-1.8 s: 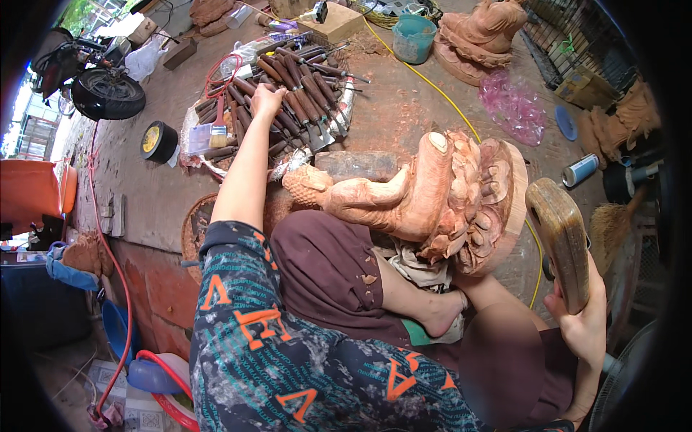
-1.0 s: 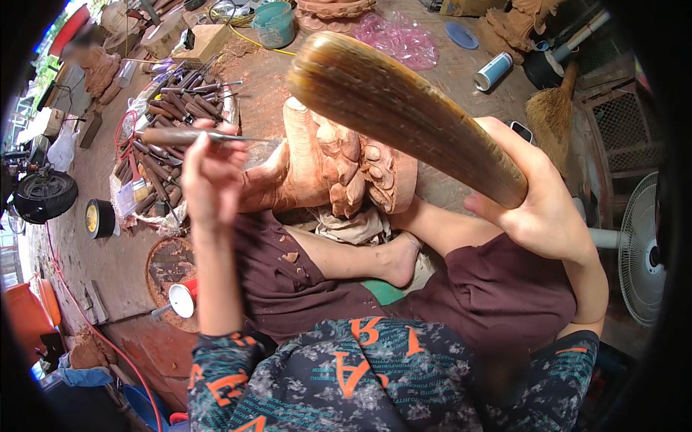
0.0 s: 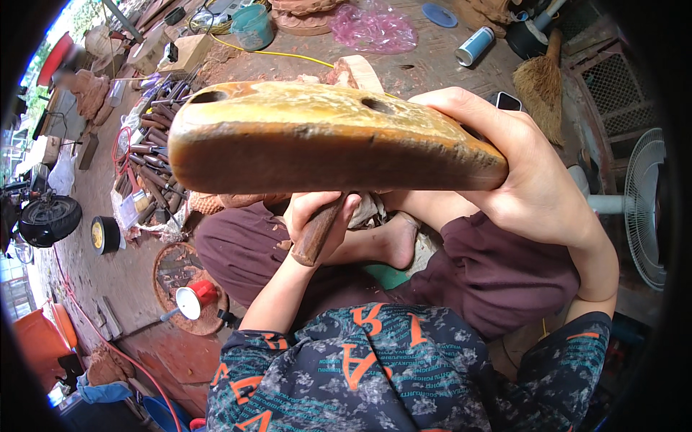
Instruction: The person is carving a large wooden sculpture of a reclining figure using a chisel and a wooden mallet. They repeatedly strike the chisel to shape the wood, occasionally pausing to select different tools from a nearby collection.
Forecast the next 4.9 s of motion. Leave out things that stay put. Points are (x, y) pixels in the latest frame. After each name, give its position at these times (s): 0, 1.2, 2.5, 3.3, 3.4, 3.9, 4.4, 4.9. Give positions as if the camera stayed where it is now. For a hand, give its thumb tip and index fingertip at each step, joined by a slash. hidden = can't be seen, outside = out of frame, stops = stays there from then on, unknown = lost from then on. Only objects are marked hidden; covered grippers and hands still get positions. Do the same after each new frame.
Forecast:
flat yellowish wooden mallet with holes: (368, 140) (426, 128) (417, 155) (459, 121) (461, 120) (461, 126) (430, 142) (410, 157)
left hand: (358, 197)/(335, 191) (355, 194)/(341, 176) (317, 186)/(304, 166) (347, 165)/(345, 154) (340, 168)/(339, 157) (336, 167)/(332, 149) (321, 190)/(312, 170) (299, 192)/(297, 183)
right hand: (462, 169)/(416, 109) (374, 156)/(327, 151) (412, 176)/(330, 83) (442, 127)/(374, 68) (439, 130)/(372, 67) (472, 125)/(421, 54) (441, 157)/(400, 72) (433, 154)/(369, 67)

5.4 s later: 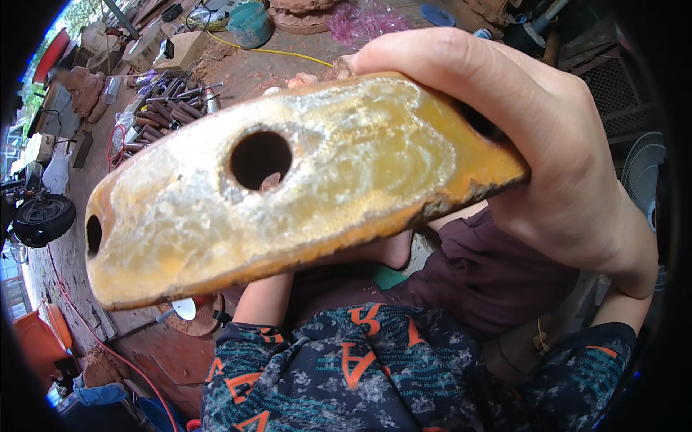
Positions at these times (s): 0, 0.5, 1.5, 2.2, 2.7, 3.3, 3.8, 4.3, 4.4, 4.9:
flat yellowish wooden mallet with holes: (411, 157) (463, 124) (419, 185) (444, 171) (426, 210) (476, 227) (488, 215) (492, 166) (497, 138) (593, 85)
narrow chisel with dark wooden handle: hidden hidden hidden hidden (341, 190) (188, 111) (160, 138) hidden hidden hidden
wide chisel with reddish-brown handle: hidden hidden hidden hidden hidden hidden hidden (134, 145) (127, 143) (446, 134)
left hand: (298, 187)/(295, 174) (333, 170)/(320, 147) (321, 203)/(314, 187) (349, 203)/(345, 180) (372, 192)/(351, 185) (190, 100)/(179, 103) (168, 133)/(155, 139) (128, 139)/(129, 138) (121, 146)/(126, 130) (528, 152)/(524, 107)
right hand: (423, 161)/(365, 63) (446, 119)/(379, 62) (420, 189)/(368, 104) (415, 179)/(351, 164) (420, 205)/(359, 186) (501, 228)/(464, 202) (503, 219)/(475, 202) (512, 180)/(495, 146) (510, 171)/(499, 130) (557, 129)/(567, 78)

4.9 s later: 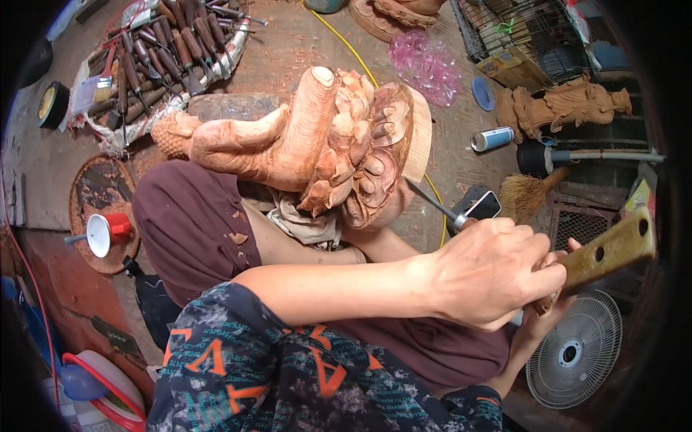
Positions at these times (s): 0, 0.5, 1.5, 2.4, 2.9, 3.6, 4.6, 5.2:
flat yellowish wooden mallet with holes: (589, 262) (597, 285) (590, 308) (566, 336) (578, 321) (545, 354) (558, 345) (530, 364)
wide chisel with reddish-brown handle: (476, 238) (471, 239) (462, 247) (462, 242) (460, 251) (448, 259) (443, 271) (450, 260)
left hand: (527, 292)/(549, 264) (524, 290)/(525, 269) (513, 306)/(518, 284) (505, 298)/(510, 280) (511, 300)/(510, 285) (491, 316)/(493, 298) (489, 314)/(477, 305) (483, 314)/(476, 300)
right hand: (543, 273)/(573, 242) (545, 281)/(577, 252) (550, 298)/(584, 260) (532, 306)/(568, 277) (545, 313)/(566, 274) (548, 302)/(580, 302) (531, 289)/(551, 293) (534, 287)/(547, 302)

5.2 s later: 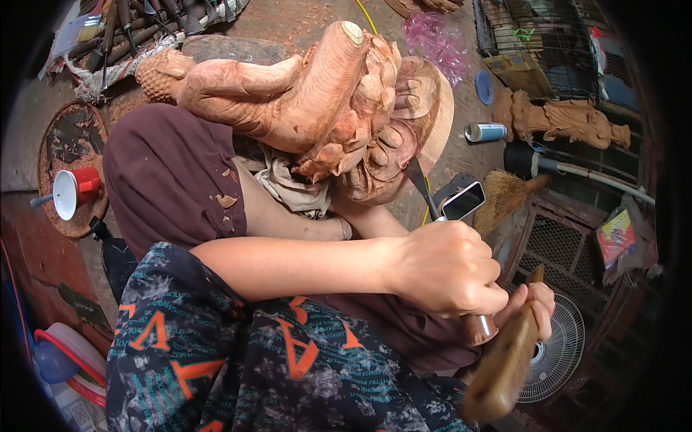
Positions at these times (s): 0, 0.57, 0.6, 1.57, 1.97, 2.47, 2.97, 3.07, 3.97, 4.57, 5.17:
flat yellowish wooden mallet with holes: (514, 351) (539, 343) (544, 345) (543, 314) (525, 259) (538, 323) (484, 321) (472, 293) (460, 341) (448, 340) (431, 315)
wide chisel with reddish-brown handle: (449, 243) (452, 243) (452, 242) (465, 237) (549, 185) (485, 252) (494, 295) (443, 231) (396, 210) (414, 214) (435, 231)
left hand: (477, 300)/(473, 287) (493, 290)/(493, 277) (493, 288)/(493, 275) (503, 266)/(499, 259) (502, 201)/(492, 185) (472, 294)/(472, 280) (466, 290)/(456, 269) (447, 275)/(439, 238) (403, 268)/(416, 236) (431, 259)/(441, 229) (437, 254)/(442, 225)
right hand: (520, 278)/(534, 295) (518, 288)/(541, 290) (521, 287)/(543, 292) (520, 275)/(525, 279) (494, 270)/(517, 249) (513, 272)/(537, 270) (497, 273)/(523, 272) (482, 281)/(515, 267) (458, 321)/(472, 319) (451, 320)/(458, 316) (423, 311)/(427, 301)

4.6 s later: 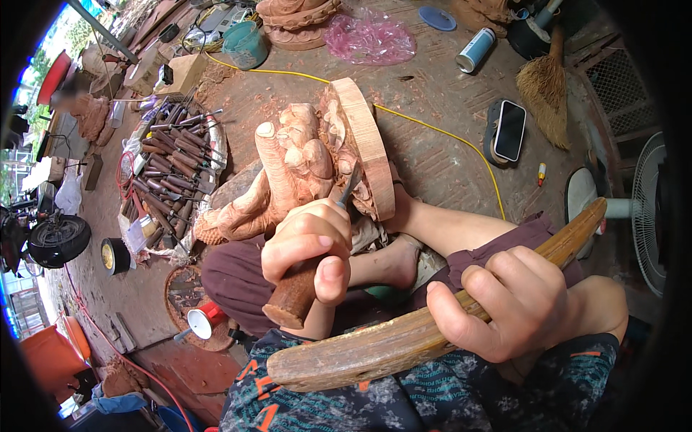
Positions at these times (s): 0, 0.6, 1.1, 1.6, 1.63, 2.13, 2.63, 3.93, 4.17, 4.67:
flat yellowish wooden mallet with holes: (454, 319) (468, 291) (479, 284) (472, 261) (472, 261) (420, 245) (389, 241) (383, 103) (387, 108) (396, 95)
carved wooden Buddha sculpture on lotus base: (297, 173) (297, 173) (297, 173) (297, 173) (297, 173) (297, 173) (297, 173) (303, 182) (307, 188) (307, 182)
wide chisel with reddish-brown handle: (322, 235) (307, 246) (352, 254) (242, 164) (226, 160) (183, 159) hidden (171, 176) stops
left hand: (343, 260)/(320, 240) (348, 254)/(327, 235) (446, 247)/(423, 236) (206, 137)/(194, 129) (193, 135)/(179, 131) (190, 157)/(180, 151) (188, 170)/(173, 162) (277, 148)/(259, 133) (281, 151)/(265, 136) (281, 145)/(269, 139)
right hand: (458, 295)/(451, 289) (460, 290)/(452, 280) (479, 293)/(461, 282) (475, 276)/(455, 254) (474, 276)/(455, 254) (430, 265)/(401, 234) (402, 260)/(376, 229) (361, 115)/(363, 101) (371, 127)/(375, 116) (379, 113)/(385, 102)

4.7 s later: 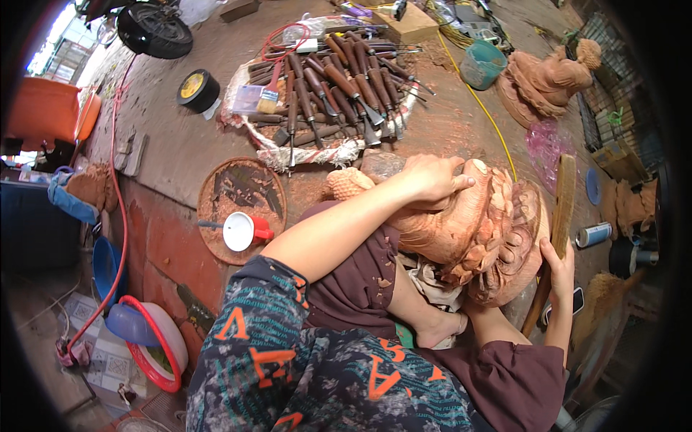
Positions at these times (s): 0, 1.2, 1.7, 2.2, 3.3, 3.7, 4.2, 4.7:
slim dark-bladed chisel with wooden handle: hidden hidden hidden (273, 108) (560, 279) (561, 270) (563, 265) (562, 255)
left hand: (470, 181)/(455, 159) (307, 158)/(308, 155) (279, 122)/(283, 117) (283, 112)/(276, 110) (585, 335)/(614, 296) (588, 325)/(616, 278) (599, 301)/(615, 259) (597, 288)/(609, 247)
right hand: (544, 239)/(547, 230) (550, 223)/(553, 216) (545, 235)/(554, 226) (538, 242)/(553, 224) unknown

